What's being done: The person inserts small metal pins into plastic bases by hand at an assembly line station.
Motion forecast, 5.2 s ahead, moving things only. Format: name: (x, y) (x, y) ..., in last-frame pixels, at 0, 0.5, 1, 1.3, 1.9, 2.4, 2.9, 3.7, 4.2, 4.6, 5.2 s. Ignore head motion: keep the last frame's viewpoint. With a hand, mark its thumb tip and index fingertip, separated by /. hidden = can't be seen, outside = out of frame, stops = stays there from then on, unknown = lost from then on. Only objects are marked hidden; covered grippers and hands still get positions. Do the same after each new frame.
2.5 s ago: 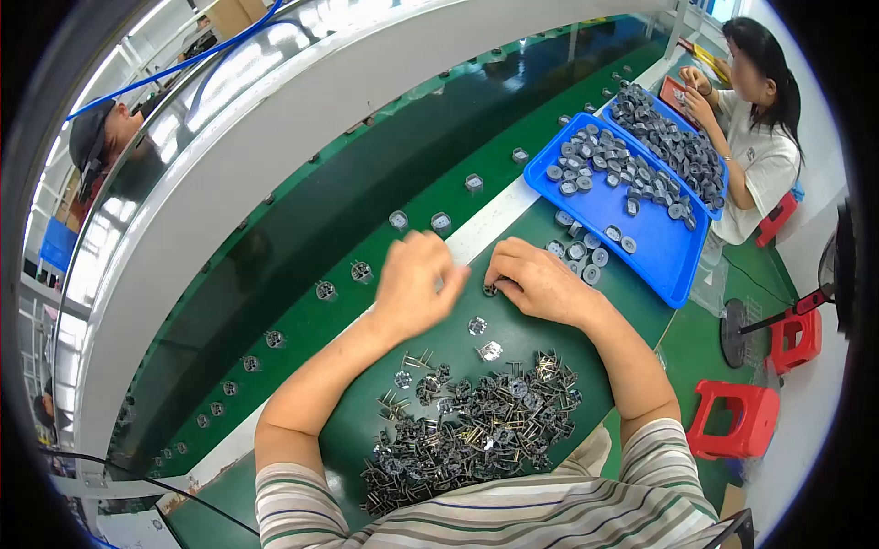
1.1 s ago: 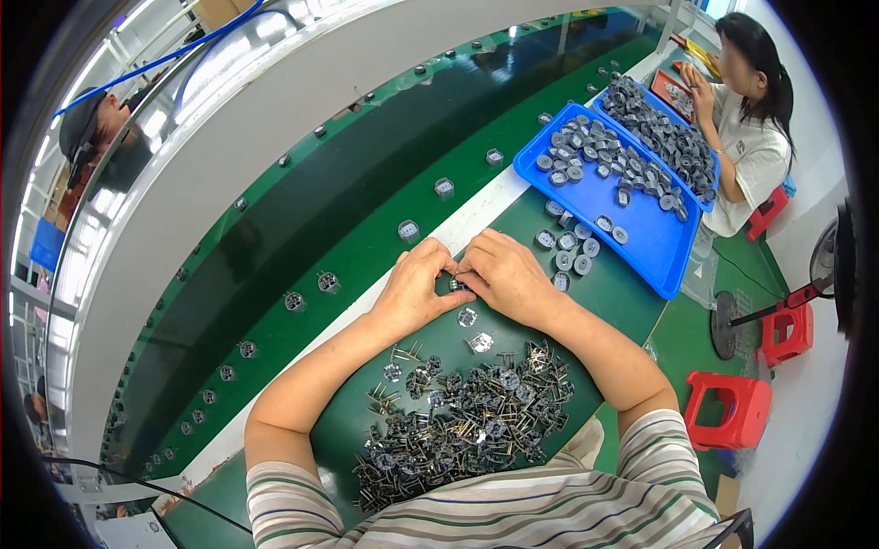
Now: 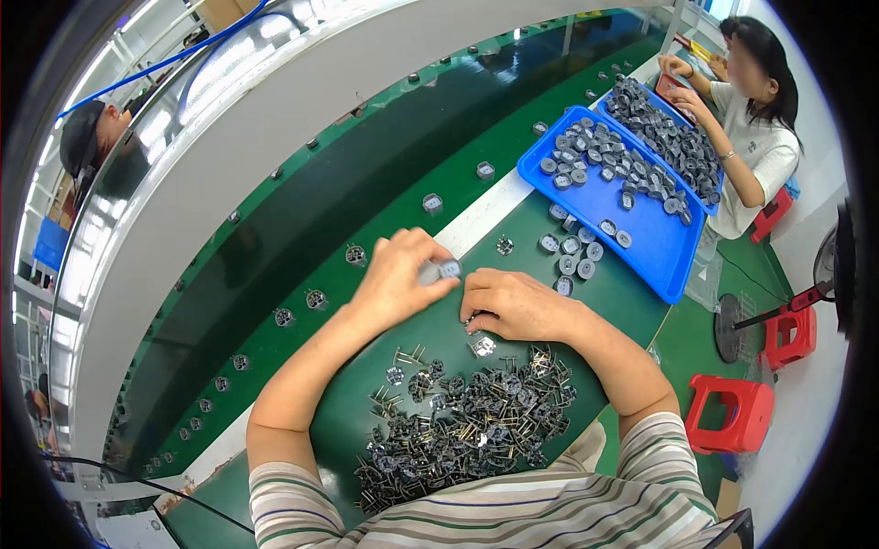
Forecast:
gray round plastic base: (448, 269) (460, 288) (455, 283) (376, 237) (296, 321) stops
metal pin insert: (471, 323) (464, 288) (456, 280) (376, 234) (296, 319) stops
gray round plastic base: (433, 205) (433, 205) (433, 205) (433, 205) (440, 263) (461, 287) (454, 280) (376, 295) (322, 305) stops
metal pin insert: (482, 346) (482, 346) (482, 346) (483, 351) (484, 291) (467, 287) (454, 275) (386, 289) (322, 302) stops
gray round plastic base: (485, 170) (485, 170) (485, 170) (485, 170) (485, 170) (485, 170) (485, 170) (440, 214) (470, 291) (464, 294) (411, 273)
metal pin insert: (504, 246) (504, 246) (504, 246) (504, 246) (504, 246) hidden hidden (492, 265) (469, 286) (461, 289) (416, 272)
gray round plastic base: hidden hidden hidden hidden hidden hidden hidden hidden (543, 243) (543, 243) (482, 275)
left hand: (448, 283)/(446, 261) (461, 300)/(455, 276) (460, 295)/(452, 273) (381, 248)/(372, 231) (446, 272)/(447, 249) (465, 303)/(453, 277) (459, 292)/(448, 270) (436, 222)/(435, 207) (467, 300)/(461, 255) (469, 301)/(460, 256) (434, 266)/(441, 234)
right hand: (473, 327)/(468, 311) (469, 285)/(475, 278) (472, 282)/(475, 268) (478, 358)/(465, 348) (487, 296)/(485, 289) (470, 284)/(470, 276) (474, 273)/(481, 260) (492, 255)/(496, 253) (466, 277)/(472, 270) (464, 283)/(468, 273) (492, 277)/(488, 251)

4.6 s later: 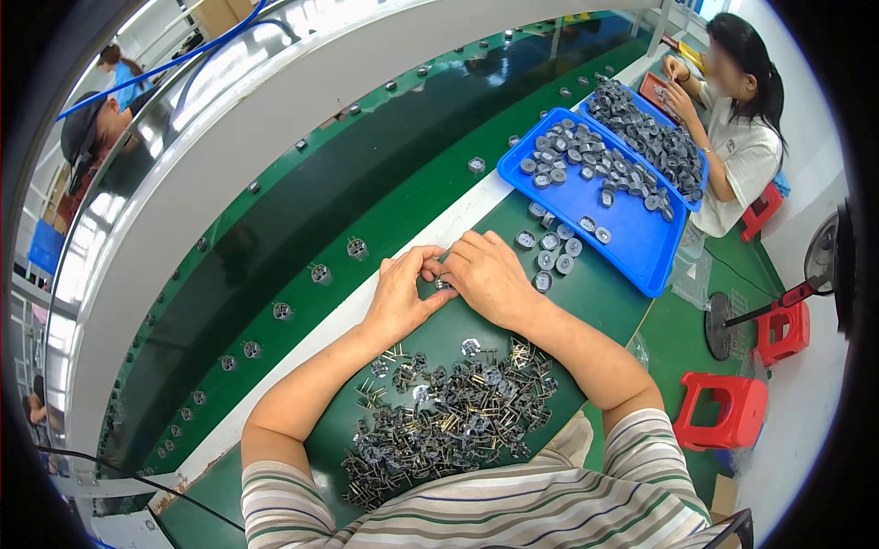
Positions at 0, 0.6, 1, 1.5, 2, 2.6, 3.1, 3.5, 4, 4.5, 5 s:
gray round plastic base: (441, 283) (361, 293) (311, 298) stops
metal pin insert: (442, 281) (370, 290) (311, 296) stops
gray round plastic base: (525, 240) (463, 270) (432, 284) (425, 274) (421, 277) (443, 294) (436, 287) (370, 241) (357, 257) stops
metal pin insert: (470, 347) (470, 347) (470, 348) (468, 316) (469, 291) (445, 292) (436, 285) (370, 239) (357, 255) stops
gray round plastic base: (477, 165) (477, 165) (477, 165) (477, 165) (477, 165) (477, 165) (477, 165) (477, 165) (477, 165) (421, 211) (457, 270)
metal pin insert: hidden hidden hidden hidden hidden hidden hidden (471, 350) (452, 337) (453, 278) (476, 267)
left hand: (454, 297)/(444, 253) (419, 263)/(425, 232) (443, 298)/(453, 278) (436, 286)/(433, 260) (439, 292)/(423, 248) (451, 314)/(434, 286) (454, 306)/(436, 282) (383, 252)/(371, 233) (434, 283)/(443, 264) (414, 243)/(419, 217) (437, 280)/(445, 251)
right hand: (449, 280)/(452, 270) (475, 273)/(471, 248) (476, 350)/(458, 346) (471, 327)/(469, 318) (471, 286)/(476, 277) (447, 287)/(450, 279) (457, 289)/(458, 276) (491, 352)/(486, 344) (467, 344)/(460, 342) (458, 286)/(460, 278) (475, 267)/(471, 257)

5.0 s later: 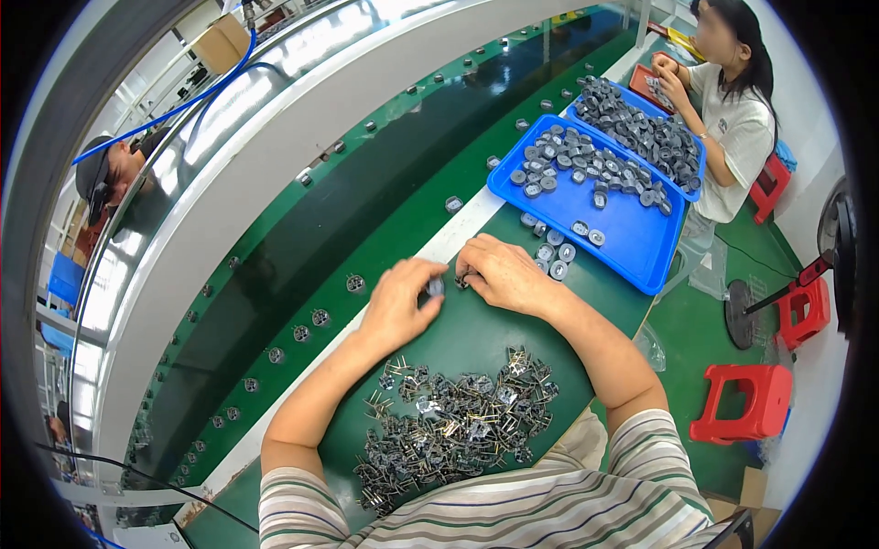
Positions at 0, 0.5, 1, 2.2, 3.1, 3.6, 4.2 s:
gray round plastic base: (434, 287) (428, 301) (419, 302) (302, 317) stops
metal pin insert: (461, 281) (444, 294) (425, 299) (302, 315) stops
gray round plastic base: (453, 205) (453, 205) (453, 205) (453, 205) (453, 205) (453, 205) (384, 256)
metal pin insert: hidden hidden hidden hidden hidden (447, 280) (465, 270)
gray round plastic base: hidden hidden hidden (453, 269) (421, 316) stops
left hand: (438, 296)/(442, 268) (454, 314)/(439, 293) (455, 311)/(444, 291) (422, 287)/(422, 249) (405, 281)/(425, 264) (408, 273)/(415, 252) (402, 264)/(392, 242)
right hand: (473, 280)/(468, 271) (466, 287)/(468, 281) (452, 295)/(454, 287) (469, 287)/(446, 264) (464, 304)/(464, 288) (466, 272)/(465, 270) (487, 272)/(472, 267)

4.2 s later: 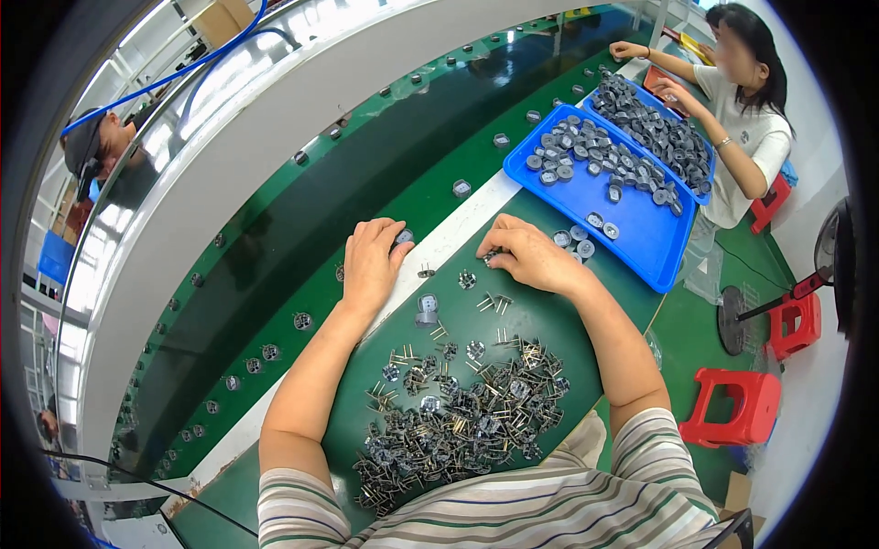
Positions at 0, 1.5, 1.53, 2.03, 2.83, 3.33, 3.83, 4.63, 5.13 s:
gray round plastic base: (402, 236) (390, 244) (388, 244) (311, 321) stops
metal pin insert: (490, 257) (391, 241) (389, 241) (311, 320) stops
gray round plastic base: (427, 303) (427, 303) (427, 303) (441, 328) (444, 289) (443, 286) (437, 287) (453, 290) (456, 296)
gray round plastic base: (427, 317) (427, 317) (427, 317) (427, 317) (452, 291) (461, 287) (472, 262) hidden hidden
metal pin insert: (467, 280) (484, 289) (483, 288) (483, 289) (492, 289) (495, 287) (498, 285) (500, 271) (459, 294)
left hand: (409, 248)/(399, 224) (402, 252)/(389, 238) (400, 252)/(386, 238) (427, 335)/(456, 318) (447, 302)/(448, 281) (448, 302)/(453, 282) (448, 298)/(452, 279) (470, 313)/(460, 276) (465, 310)/(449, 287)
right hand: (498, 260)/(484, 254) (481, 299)/(469, 290) (481, 299)/(471, 290) (479, 285)/(480, 277) (490, 287)/(491, 274) (472, 296)/(453, 269) (496, 253)/(498, 252) (500, 269)/(503, 263) (466, 288)/(467, 283)

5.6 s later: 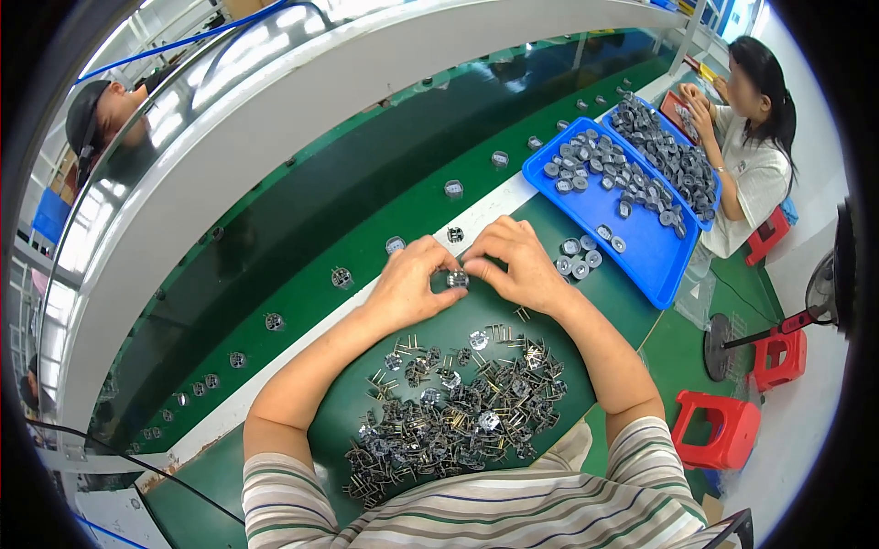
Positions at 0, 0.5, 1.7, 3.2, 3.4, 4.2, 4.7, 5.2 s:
gray round plastic base: (456, 280) (359, 237) (361, 268) stops
metal pin insert: (456, 277) (358, 235) (362, 266) stops
gray round plastic base: (396, 246) (396, 246) (460, 294) (355, 283) stops
metal pin insert: (455, 235) (459, 242) (461, 291) (385, 264) stops
gray round plastic base: (453, 188) (453, 188) (453, 188) (493, 289) (492, 290) (407, 229) (380, 257) (380, 257)
metal pin insert: hidden hidden hidden (516, 284) (496, 288) (408, 227) (380, 254) (380, 254)
gray round plastic base: hidden hidden hidden (518, 226) (518, 226) (498, 242) (466, 273) (461, 277)
left hand: (458, 292)/(447, 270) (370, 245)/(362, 222) (466, 304)/(451, 282) (479, 307)/(470, 281) (481, 306)/(466, 283) (407, 239)/(395, 224) (468, 287)/(465, 265) (461, 294)/(472, 272)
right hand: (471, 274)/(472, 267) (475, 253)/(464, 248) (468, 287)/(471, 281) (497, 288)/(497, 282) (480, 289)/(486, 280) (501, 251)/(504, 236) (482, 270)/(480, 263) (513, 254)/(513, 245)

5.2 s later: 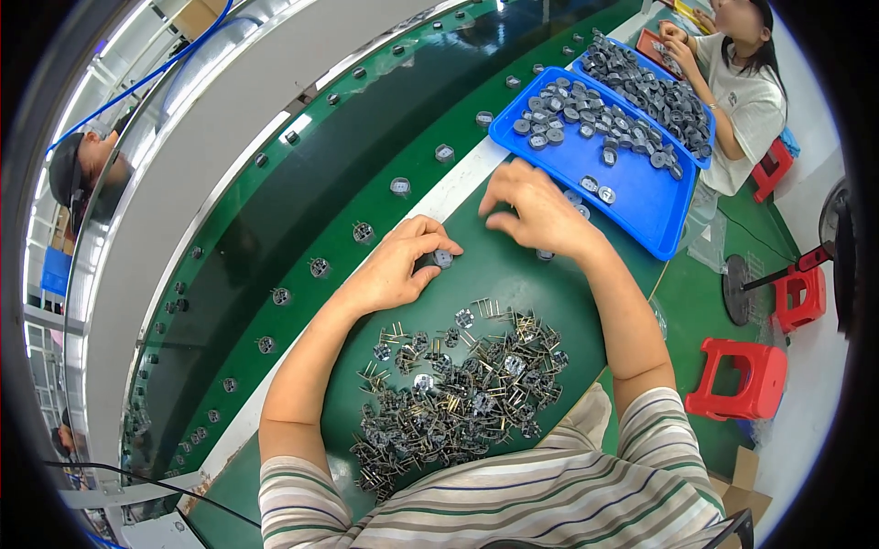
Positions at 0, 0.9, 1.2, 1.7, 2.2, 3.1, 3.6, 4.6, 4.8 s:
gray round plastic base: (442, 257) (453, 261) (449, 263) (453, 263) (451, 264) (352, 227) (337, 235) (309, 250) (309, 250)
metal pin insert: hidden (472, 266) (449, 260) (454, 260) (450, 263) (349, 223) (335, 231) (308, 248) (308, 248)
gray round plastic base: (400, 187) (400, 187) (400, 187) (400, 187) (400, 187) (361, 222) (345, 237) (442, 270) (438, 271)
metal pin insert: (464, 318) (464, 318) (464, 318) (464, 318) (464, 318) (468, 318) (474, 249) (456, 263) (455, 266)
left hand: (446, 274)/(453, 249) (456, 275)/(443, 253) (456, 275)/(441, 255) (459, 275)/(441, 256) (460, 277)/(444, 256) (360, 232)/(349, 217) (363, 250)/(356, 228) (463, 282)/(444, 259) (463, 283)/(442, 260)
right hand: (494, 224)/(493, 214) (478, 263)/(476, 254) (460, 257)/(463, 249) (464, 252)/(458, 244) (466, 255)/(465, 246) (480, 325)/(460, 311) (473, 248)/(478, 242) (459, 247)/(465, 242) (462, 258)/(465, 251)

